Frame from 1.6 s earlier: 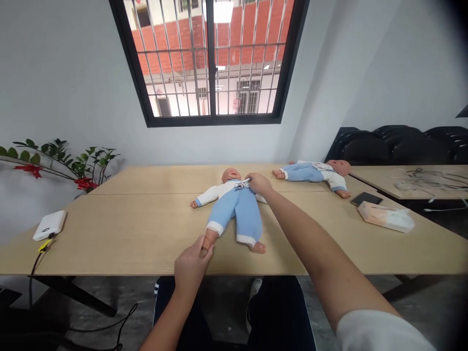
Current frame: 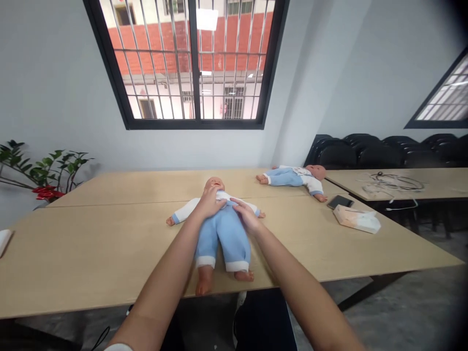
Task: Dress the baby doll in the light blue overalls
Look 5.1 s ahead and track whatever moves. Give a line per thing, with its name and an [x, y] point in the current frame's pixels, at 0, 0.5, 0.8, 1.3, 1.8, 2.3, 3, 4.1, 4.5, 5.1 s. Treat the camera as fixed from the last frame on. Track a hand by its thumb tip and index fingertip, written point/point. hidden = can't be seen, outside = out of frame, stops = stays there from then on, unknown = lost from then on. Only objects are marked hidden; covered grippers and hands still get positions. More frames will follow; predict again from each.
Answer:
light blue overalls: [222, 230] [221, 243] [221, 244] [222, 247] [222, 240] [219, 242] [220, 242] [223, 230] stops
left hand: [225, 200]/[224, 189] [234, 222]/[230, 220] [235, 223]/[228, 219] [234, 223]/[223, 220] [235, 209]/[231, 208] [233, 198]/[230, 202] [229, 215]/[226, 215] [232, 214]/[227, 213] unknown
right hand: [231, 206]/[229, 200] [239, 205]/[237, 200] [240, 205]/[238, 201] [240, 206]/[238, 202] [244, 209]/[234, 212] [228, 220]/[229, 219] [237, 214]/[236, 205] [257, 234]/[259, 240] [258, 234]/[262, 234] [258, 233]/[255, 235]

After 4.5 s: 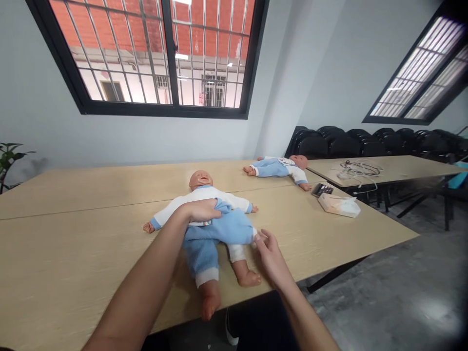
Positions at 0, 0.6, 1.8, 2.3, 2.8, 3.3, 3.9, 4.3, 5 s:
light blue overalls: [217, 233] [219, 233] [220, 243] [215, 246] [226, 259] [226, 264] [233, 277] [232, 267] [221, 259]
baby doll in white onesie: [204, 209] [204, 209] [204, 209] [204, 209] [204, 209] [209, 211] [210, 210] [212, 210] [215, 212]
right hand: [256, 231]/[259, 229] [258, 231]/[253, 233] [239, 239]/[236, 226] [261, 244]/[252, 232] [251, 248]/[238, 246] [225, 225]/[225, 227] [229, 213]/[233, 205] [222, 222]/[221, 221] [220, 235]/[212, 237]

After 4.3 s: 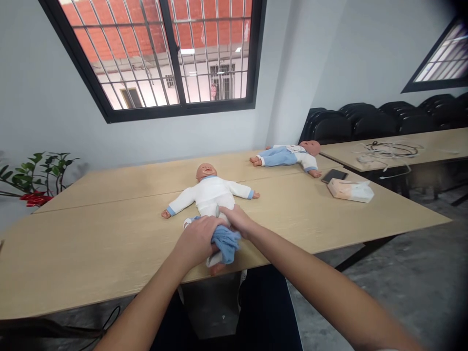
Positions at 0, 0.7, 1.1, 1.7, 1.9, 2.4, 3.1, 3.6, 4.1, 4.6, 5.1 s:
light blue overalls: [224, 242] [215, 235] [213, 233] [212, 233] [212, 237] [214, 236] [220, 214] stops
left hand: [218, 239]/[226, 228] [199, 239]/[202, 247] [204, 240]/[202, 230] [201, 243]/[205, 228] [205, 244]/[204, 231] [207, 247]/[206, 237] [223, 253]/[215, 245] [229, 252]/[218, 241] [257, 246]/[247, 229] [236, 255]/[244, 253] [200, 199]/[196, 197]
right hand: [220, 207]/[221, 207] [214, 216]/[210, 219] [215, 215]/[207, 218] [216, 217]/[206, 221] [210, 222]/[204, 222] [226, 221]/[220, 227] [233, 186]/[230, 189] [238, 189]/[240, 190] [246, 209]/[242, 210] [244, 229]/[241, 214] [237, 195]/[235, 191]

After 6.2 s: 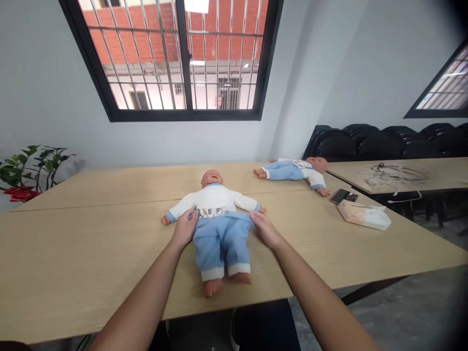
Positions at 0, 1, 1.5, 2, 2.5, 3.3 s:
light blue overalls: [222, 237] [221, 246] [221, 246] [221, 244] [222, 239] [223, 235]
left hand: [200, 209]/[201, 214] [220, 226]/[226, 227] [220, 225]/[225, 225] [223, 228]/[219, 228] [204, 205]/[208, 202] unknown
right hand: [248, 214]/[248, 220] [244, 228]/[243, 230] [243, 224]/[244, 229] [240, 224]/[236, 220] [248, 205]/[250, 206] [245, 221]/[240, 217]

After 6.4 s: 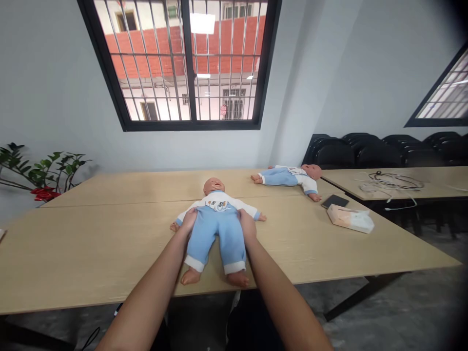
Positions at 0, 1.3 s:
left hand: [204, 209]/[204, 209] [199, 222]/[200, 222]

